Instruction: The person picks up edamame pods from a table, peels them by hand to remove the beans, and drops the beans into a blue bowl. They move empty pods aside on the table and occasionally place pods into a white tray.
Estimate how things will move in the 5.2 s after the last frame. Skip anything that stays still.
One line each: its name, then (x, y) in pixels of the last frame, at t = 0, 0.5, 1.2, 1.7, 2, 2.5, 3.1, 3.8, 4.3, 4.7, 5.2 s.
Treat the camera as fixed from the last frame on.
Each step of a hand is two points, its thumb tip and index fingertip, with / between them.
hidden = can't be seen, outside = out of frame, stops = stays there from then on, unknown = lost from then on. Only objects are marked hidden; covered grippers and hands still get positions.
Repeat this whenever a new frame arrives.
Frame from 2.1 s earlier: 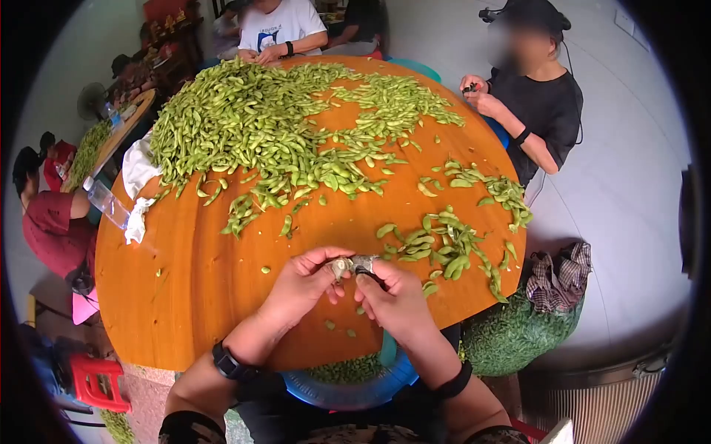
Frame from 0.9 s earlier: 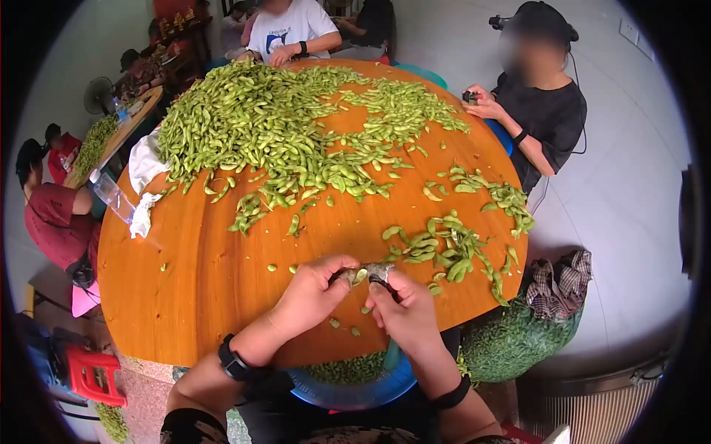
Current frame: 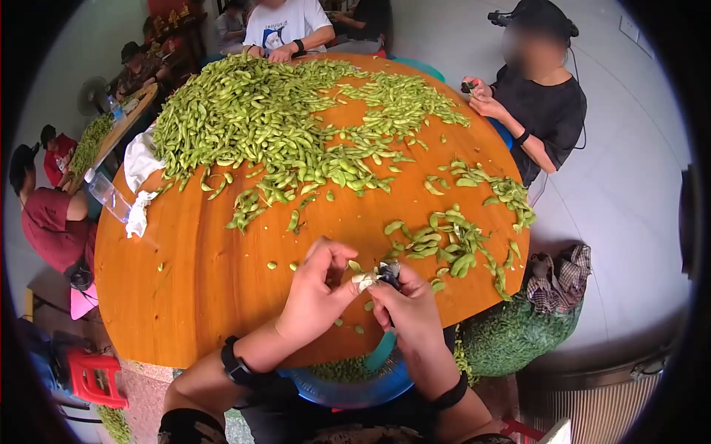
small teal-handled shelling tool: (389, 323) (402, 327) (407, 325) (446, 302) (403, 304) (389, 314) (395, 310) (410, 296) (456, 304) (463, 304) (470, 304)
green edamame pod: (364, 275) (374, 283) (372, 289) hidden hidden hidden hidden hidden hidden hidden hidden
green edamame pod: hidden hidden hidden (285, 182) (339, 247) (352, 265) (352, 260) (379, 241) hidden hidden hidden
green edamame pod: hidden hidden hidden hidden hidden hidden hidden hidden hidden (305, 200) (456, 244)
left hand: (359, 279)/(362, 266) (361, 294)/(370, 277) (344, 310)/(346, 299) (268, 208)/(280, 197) (335, 261)/(339, 240) (345, 282)/(349, 264) (342, 264)/(349, 256) (336, 264)/(350, 253) (298, 231)/(285, 224) (307, 208)/(304, 201) (454, 248)/(455, 234)
right hand: (372, 280)/(377, 286) (376, 292)/(378, 297) (379, 291)/(383, 298) (434, 271)/(428, 275) (380, 272)/(376, 275) (361, 281)/(359, 290) (368, 273)/(361, 275) (391, 260)/(389, 249) (444, 280)/(448, 278) (446, 280)/(451, 278) (464, 267)/(462, 272)

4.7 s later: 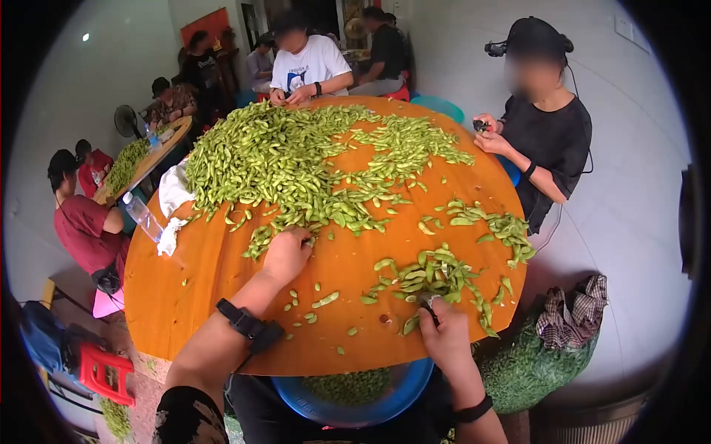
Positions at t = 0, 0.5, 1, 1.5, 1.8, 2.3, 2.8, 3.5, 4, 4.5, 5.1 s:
small teal-handled shelling tool: (438, 336) (446, 337) (446, 337) (393, 339) (380, 343) (377, 342) (378, 348) (440, 334) (415, 338) (405, 344) (436, 333)
green edamame pod: (308, 238) (437, 280) hidden hidden hidden hidden hidden hidden hidden hidden hidden
green edamame pod: hidden hidden (357, 222) (371, 277) (371, 286) (373, 284) (371, 292) hidden hidden hidden hidden
green edamame pod: hidden hidden hidden hidden hidden hidden hidden (361, 300) (365, 300) (395, 297) hidden
left hand: (308, 244)/(307, 238) (433, 283)/(437, 270) (351, 232)/(355, 225) (356, 289)/(367, 277) (357, 295)/(369, 287) (353, 305)/(363, 281) (353, 304)/(366, 287) (311, 288)/(318, 280) (356, 307)/(358, 297) (383, 306)/(399, 299) (369, 224)/(371, 221)
right hand: (422, 312)/(427, 311) (441, 301)/(438, 306) (438, 304)/(433, 304) (377, 305)/(368, 302) (369, 309)/(363, 309) (368, 308)/(364, 306) (370, 309)/(365, 304) (431, 303)/(434, 301) (405, 316)/(406, 307) (398, 308)/(392, 307) (430, 301)/(426, 302)

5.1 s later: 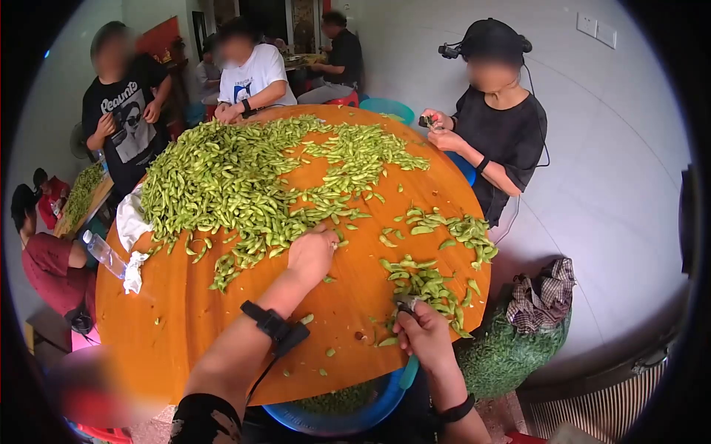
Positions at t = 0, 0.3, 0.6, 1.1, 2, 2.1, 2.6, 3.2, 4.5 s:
small teal-handled shelling tool: (412, 344) (391, 334) (375, 347) (376, 352) (362, 353) (357, 352) (369, 341) (361, 346) (393, 362)
green edamame pod: (337, 239) (357, 280) (347, 301) (347, 307) (339, 307) (334, 305) (339, 297) (336, 306) hidden
left hand: (331, 244)/(332, 240) (343, 283)/(351, 274) (336, 315)/(351, 287) (338, 317)/(351, 298) (330, 309)/(337, 301) (323, 306)/(332, 300) (312, 293)/(318, 289) (317, 305)/(324, 298) (351, 328)/(361, 313)
right hand: (402, 315)/(398, 317) (377, 304)/(371, 306) (358, 312)/(353, 321) (356, 322)/(350, 322) (346, 316)/(340, 315) (344, 316)/(338, 312) (359, 302)/(358, 300) (344, 309)/(349, 319) (376, 332)/(372, 337)

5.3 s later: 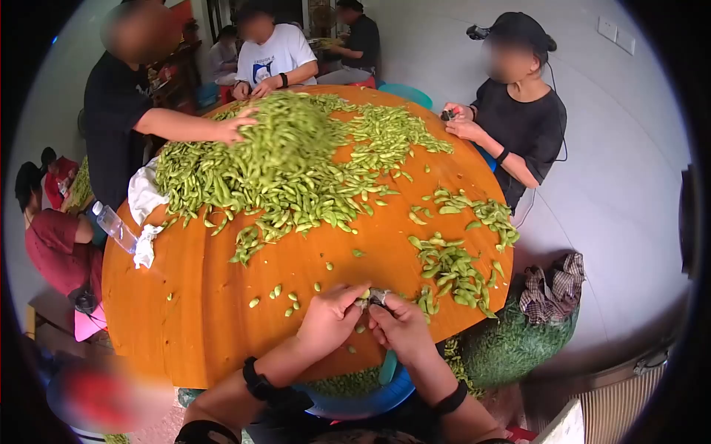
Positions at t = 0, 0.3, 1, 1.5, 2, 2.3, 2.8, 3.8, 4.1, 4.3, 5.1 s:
small teal-handled shelling tool: (388, 339) (393, 335) (385, 329) (380, 330) (374, 330) (373, 333) (379, 334) (388, 342) (438, 314) (441, 322) (447, 321)
green edamame pod: (364, 294) (362, 292) (354, 285) (352, 285) (346, 283) (349, 285) (357, 283) (369, 296) hidden hidden hidden
handful of shelled beans: (289, 297) (289, 297) (289, 297) (289, 297) (289, 297) (289, 297) (289, 297) (289, 297) (289, 297) (289, 297) (351, 331)
left hand: (354, 304)/(368, 286) (355, 299)/(367, 283) (351, 288)/(362, 279) (347, 286)/(361, 279) (342, 288)/(358, 275) (340, 288)/(356, 273) (342, 280)/(347, 269) (359, 308)/(367, 307) (318, 301)/(320, 295) (266, 294)/(265, 285) (351, 330)/(365, 323)
right hand: (374, 305)/(372, 314) (375, 299)/(370, 303) (363, 294)/(355, 295) (359, 294)/(354, 296) (357, 293)/(351, 291) (359, 294)/(352, 291) (360, 295)/(357, 295) (367, 310)/(368, 316) (430, 276)/(433, 284) (434, 288)/(436, 294) (439, 289)/(431, 285)

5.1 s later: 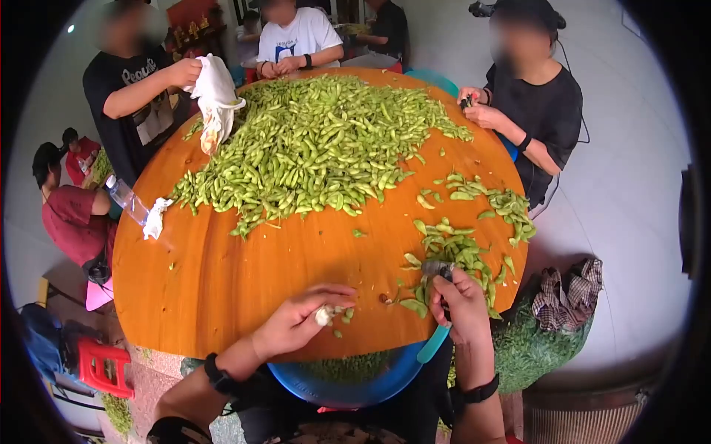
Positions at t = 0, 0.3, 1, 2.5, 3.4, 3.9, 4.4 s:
small teal-handled shelling tool: (443, 315) (445, 314) (462, 358) (501, 386) (487, 389) (476, 390) (392, 322)
green edamame pod: hidden hidden hidden hidden hidden (362, 181) (336, 250)
handful of shelled beans: (340, 314) (336, 311) (379, 371) hidden hidden hidden hidden
left hand: (332, 312)/(351, 307) (338, 327)/(347, 294) (356, 378)/(375, 371) (462, 200)/(445, 168) (525, 328)/(542, 309) (353, 201)/(362, 189) (331, 260)/(345, 246)
right hand: (438, 279)/(430, 274) (441, 279)/(431, 271) (463, 328)/(457, 322) (502, 378)/(496, 372) (482, 388)/(477, 381) (470, 380)/(468, 369) (371, 296)/(370, 295)

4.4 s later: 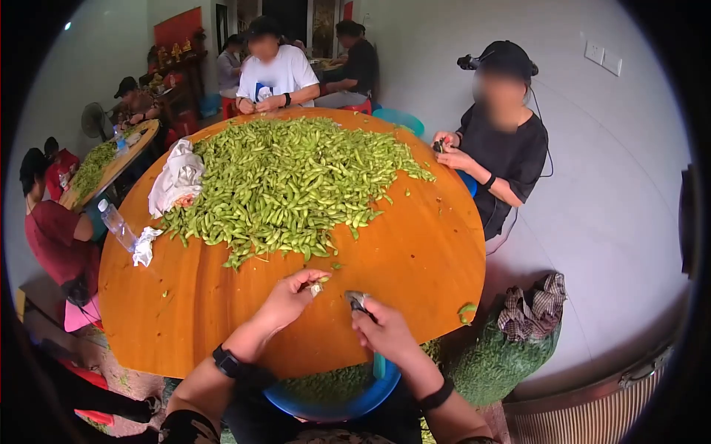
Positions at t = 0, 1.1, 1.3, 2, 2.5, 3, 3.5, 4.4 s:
small teal-handled shelling tool: (373, 335) (348, 336) (351, 334) (353, 334) (356, 334) (348, 335) (358, 326) (348, 333)
green edamame pod: (322, 280) (324, 293) (325, 293) (326, 294) (327, 294) (323, 293) (330, 292) (324, 293)
left hand: (317, 288)/(329, 276) (316, 302)/(328, 284) (319, 303)/(331, 283) (320, 303)/(334, 282) (321, 299)/(334, 286) (316, 294)/(329, 287) (320, 294)/(322, 295) (317, 295)/(325, 290)
right hand: (355, 315)/(354, 315) (330, 308)/(325, 306) (335, 304)/(330, 304) (332, 308)/(330, 315) (338, 302)/(332, 301) (330, 304)/(323, 302) (342, 304)/(341, 301) (328, 307)/(327, 302)

